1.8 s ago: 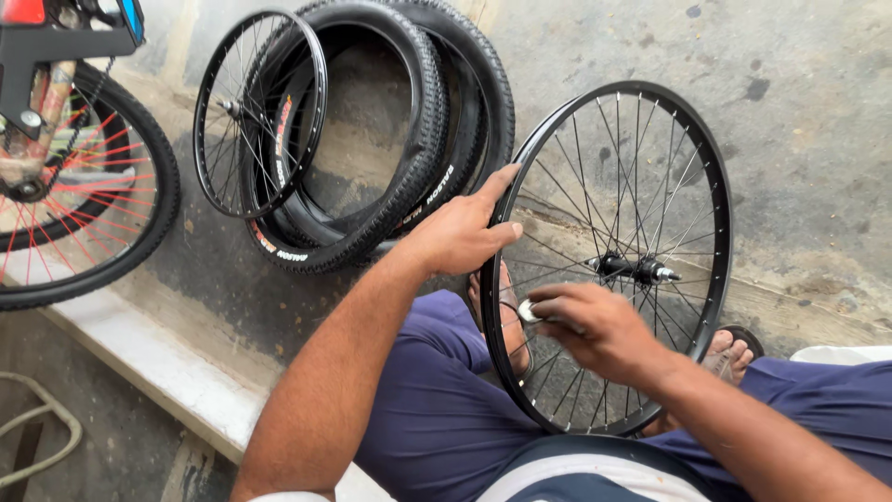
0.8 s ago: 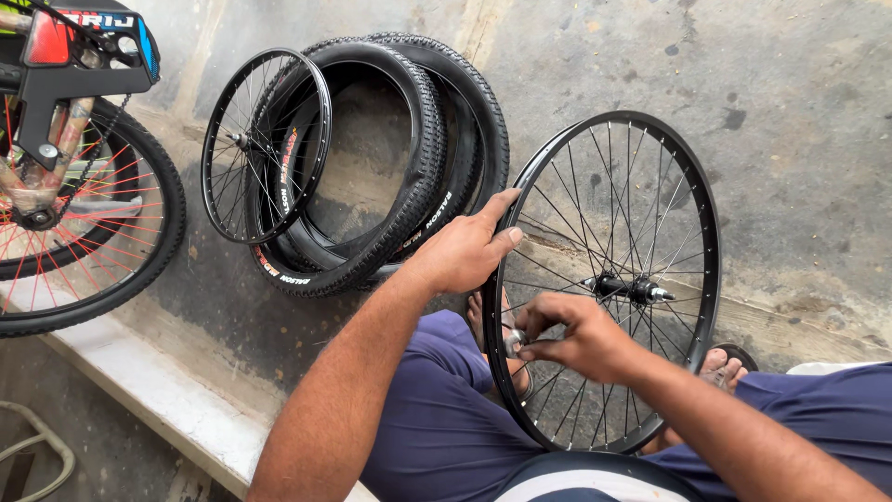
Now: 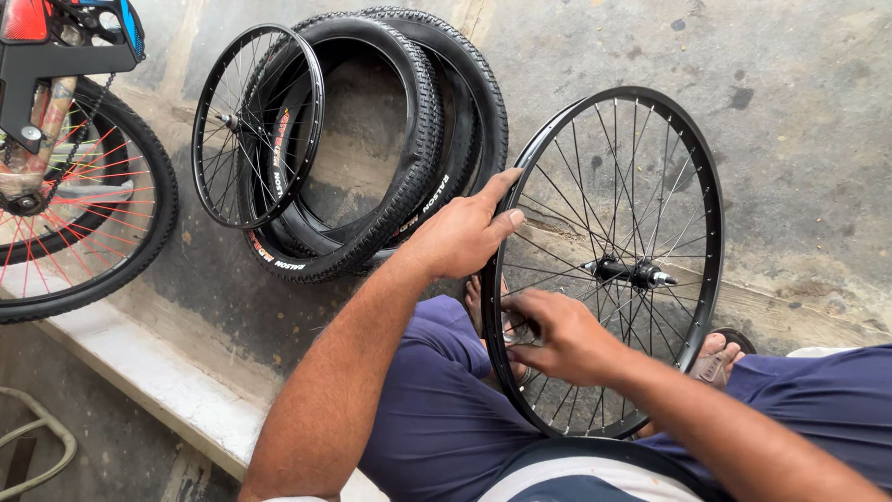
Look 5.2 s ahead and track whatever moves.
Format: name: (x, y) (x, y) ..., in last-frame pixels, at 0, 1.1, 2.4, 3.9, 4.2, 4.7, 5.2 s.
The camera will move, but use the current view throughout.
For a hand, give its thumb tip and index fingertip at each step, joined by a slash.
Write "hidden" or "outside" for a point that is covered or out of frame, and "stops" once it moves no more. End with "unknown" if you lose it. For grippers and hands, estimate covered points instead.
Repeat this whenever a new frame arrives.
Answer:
right hand: (516, 352)/(510, 310) (521, 347)/(510, 314) (518, 342)/(508, 302) (519, 346)/(515, 316) (520, 350)/(528, 328) (524, 356)/(515, 332) (533, 372)/(510, 316)

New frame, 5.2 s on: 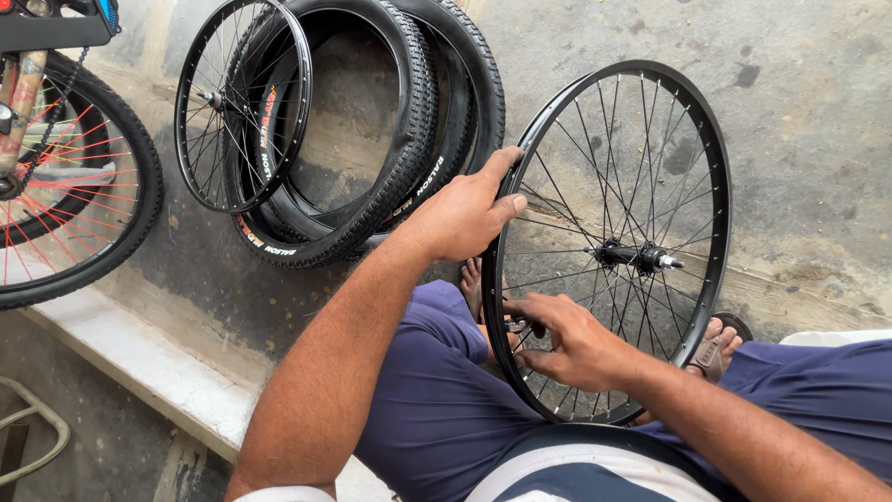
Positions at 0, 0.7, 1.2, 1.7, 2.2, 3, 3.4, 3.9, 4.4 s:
small round silver spoke wrench: (521, 329) (515, 324) (522, 359) (508, 311) (520, 324) (510, 329) stops
right hand: (529, 357)/(506, 301) (514, 329)/(511, 303) (523, 385)/(514, 358) (513, 331)/(509, 312) (517, 350)/(504, 306) (510, 350)/(509, 333) (515, 343)/(511, 335) (517, 342)/(503, 312) (502, 355)/(487, 326)

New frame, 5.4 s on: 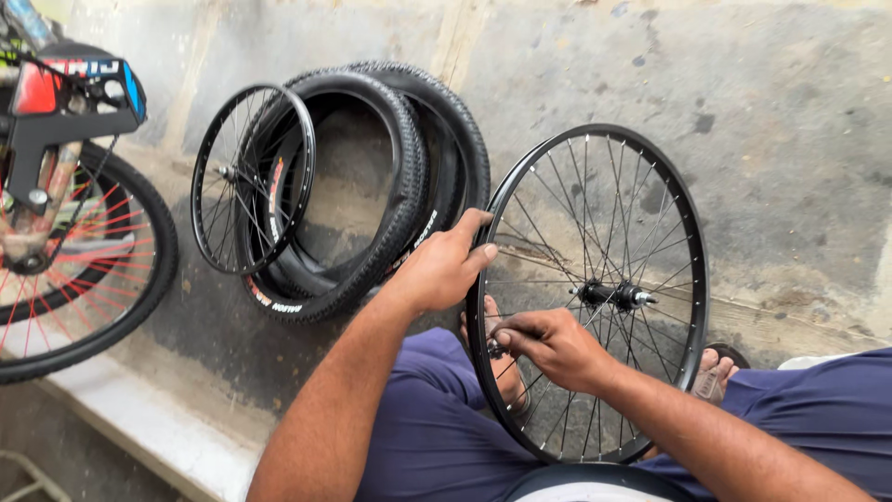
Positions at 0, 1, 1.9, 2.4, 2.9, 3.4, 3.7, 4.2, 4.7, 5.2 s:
black spoked bicycle wheel without tire: (596, 294) (598, 293) (599, 291) (600, 290) (600, 289) (601, 289) (601, 289) (604, 291) (633, 281) (623, 293)
small round silver spoke wrench: (496, 347) (501, 349) (506, 353) (508, 351) (507, 349) (507, 352) (513, 349) (521, 343) (550, 323) (583, 300)
left hand: (493, 247)/(488, 215) (499, 248)/(493, 218) (499, 247)/(493, 216) (500, 246)/(494, 215) (504, 246)/(497, 214) (506, 245)/(499, 212) (512, 245)/(503, 210) (519, 242)/(512, 206) (609, 205)/(589, 167) (619, 215)/(591, 175)
right hand: (506, 339)/(498, 334) (502, 364)/(501, 353) (506, 357)/(506, 334) (507, 355)/(508, 332) (505, 377)/(504, 347) (500, 382)/(481, 336) (513, 375)/(516, 354) (530, 356)/(514, 329) (577, 340)/(554, 304) (585, 297)/(577, 287)

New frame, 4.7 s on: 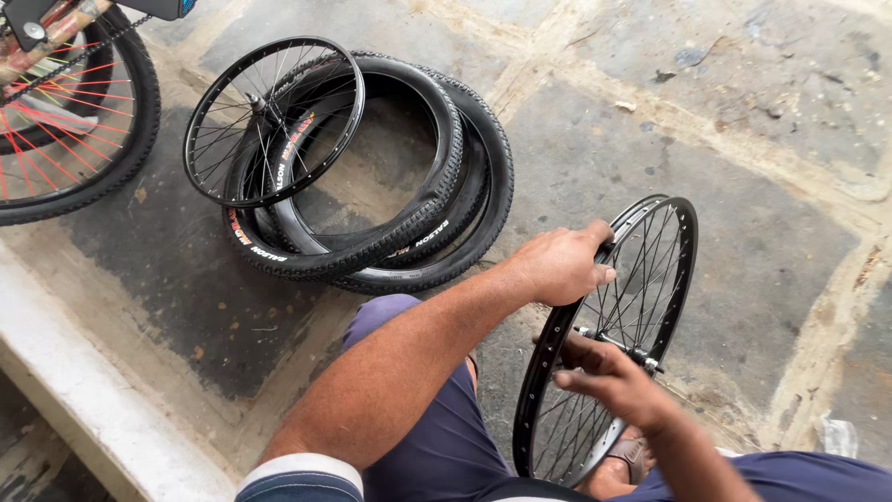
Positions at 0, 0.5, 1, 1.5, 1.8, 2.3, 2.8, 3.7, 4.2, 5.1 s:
black spoked bicycle wheel without tire: (608, 343) (600, 349) (639, 306) (585, 311) (572, 334) (558, 341) (561, 337) (560, 341) (560, 340) (567, 339)
small round silver spoke wrench: (523, 356) (561, 345) (873, 349) (659, 316) (529, 326) (472, 357) (477, 368) (460, 381) (457, 384) (466, 389)
left hand: (613, 273)/(601, 237) (621, 283)/(605, 243) (618, 351)/(655, 304) (516, 322)/(522, 262) (491, 357)/(483, 292) (494, 257)/(477, 238) (516, 258)/(493, 235) (495, 270)/(471, 248) (495, 271)/(470, 256) (505, 274)/(477, 260)
right hand: (550, 377)/(536, 340) (565, 343)/(559, 333) (879, 377)/(890, 368) (664, 331)/(671, 312) (518, 344)/(528, 325) (482, 364)/(471, 354) (470, 385)/(469, 349) (462, 398)/(467, 381) (451, 392)/(466, 366) (462, 402)/(471, 383)

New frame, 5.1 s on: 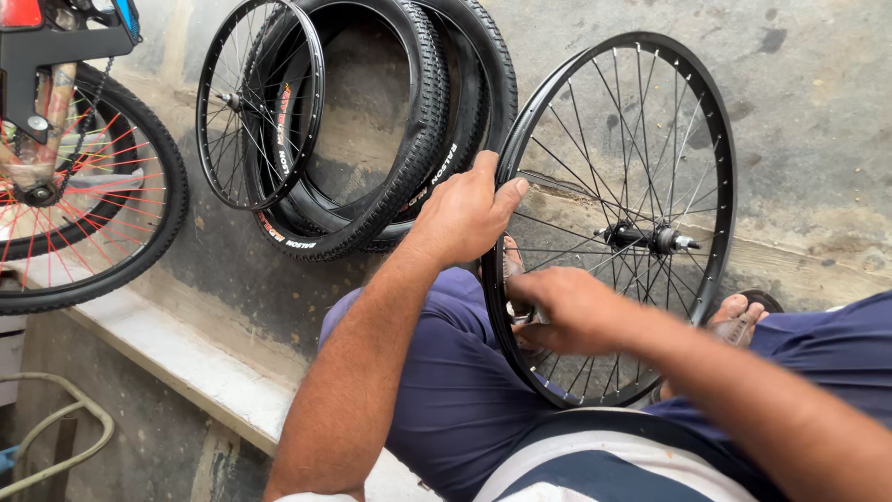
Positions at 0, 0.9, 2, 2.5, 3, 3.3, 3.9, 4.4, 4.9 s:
left hand: (522, 182)/(492, 176) (532, 152)/(512, 118) (506, 183)/(473, 199) (511, 182)/(476, 193) (515, 171)/(483, 177) (518, 173)/(485, 179) stops
right hand: (521, 328)/(525, 306) (529, 320)/(521, 306) (519, 324)/(508, 294) (508, 333)/(500, 297) (512, 337)/(512, 304) (519, 340)/(496, 307) (515, 334)/(512, 301) (516, 334)/(511, 307) (525, 344)/(513, 314)

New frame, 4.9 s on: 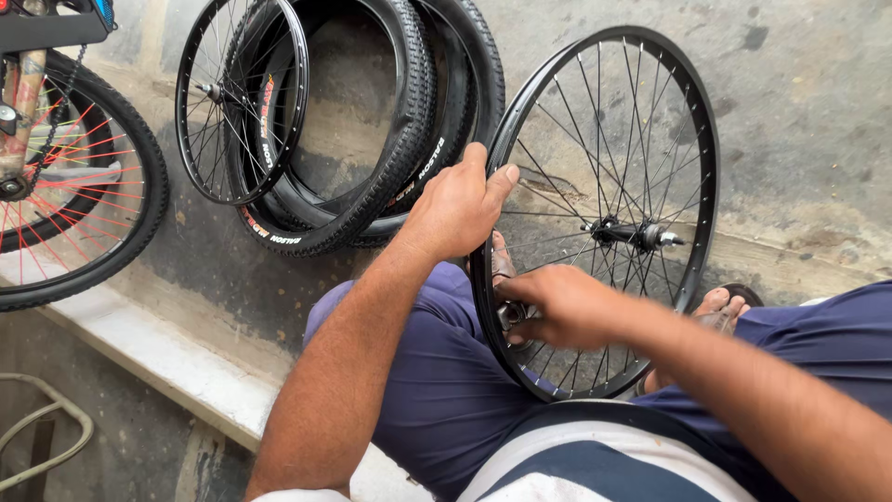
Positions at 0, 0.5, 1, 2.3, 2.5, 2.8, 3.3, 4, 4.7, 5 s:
small round silver spoke wrench: (511, 314) hidden hidden (508, 313) (511, 312) (526, 317) (502, 290) (506, 295) (516, 298) (508, 301)
left hand: (512, 170)/(479, 177) (513, 169)/(480, 178) (513, 171)/(479, 179) (511, 170)/(478, 176) (519, 145)/(490, 138) (499, 201)/(472, 186) (511, 163)/(475, 175) (511, 174)/(478, 179) stops
right hand: (512, 339)/(501, 308) (513, 327)/(506, 298) (508, 338)/(511, 324) (508, 327)/(505, 297) (513, 326)/(506, 300) (534, 329)/(529, 311) (509, 301)/(506, 293) (507, 319)/(501, 291) (508, 331)/(499, 292) (509, 315)/(501, 283)

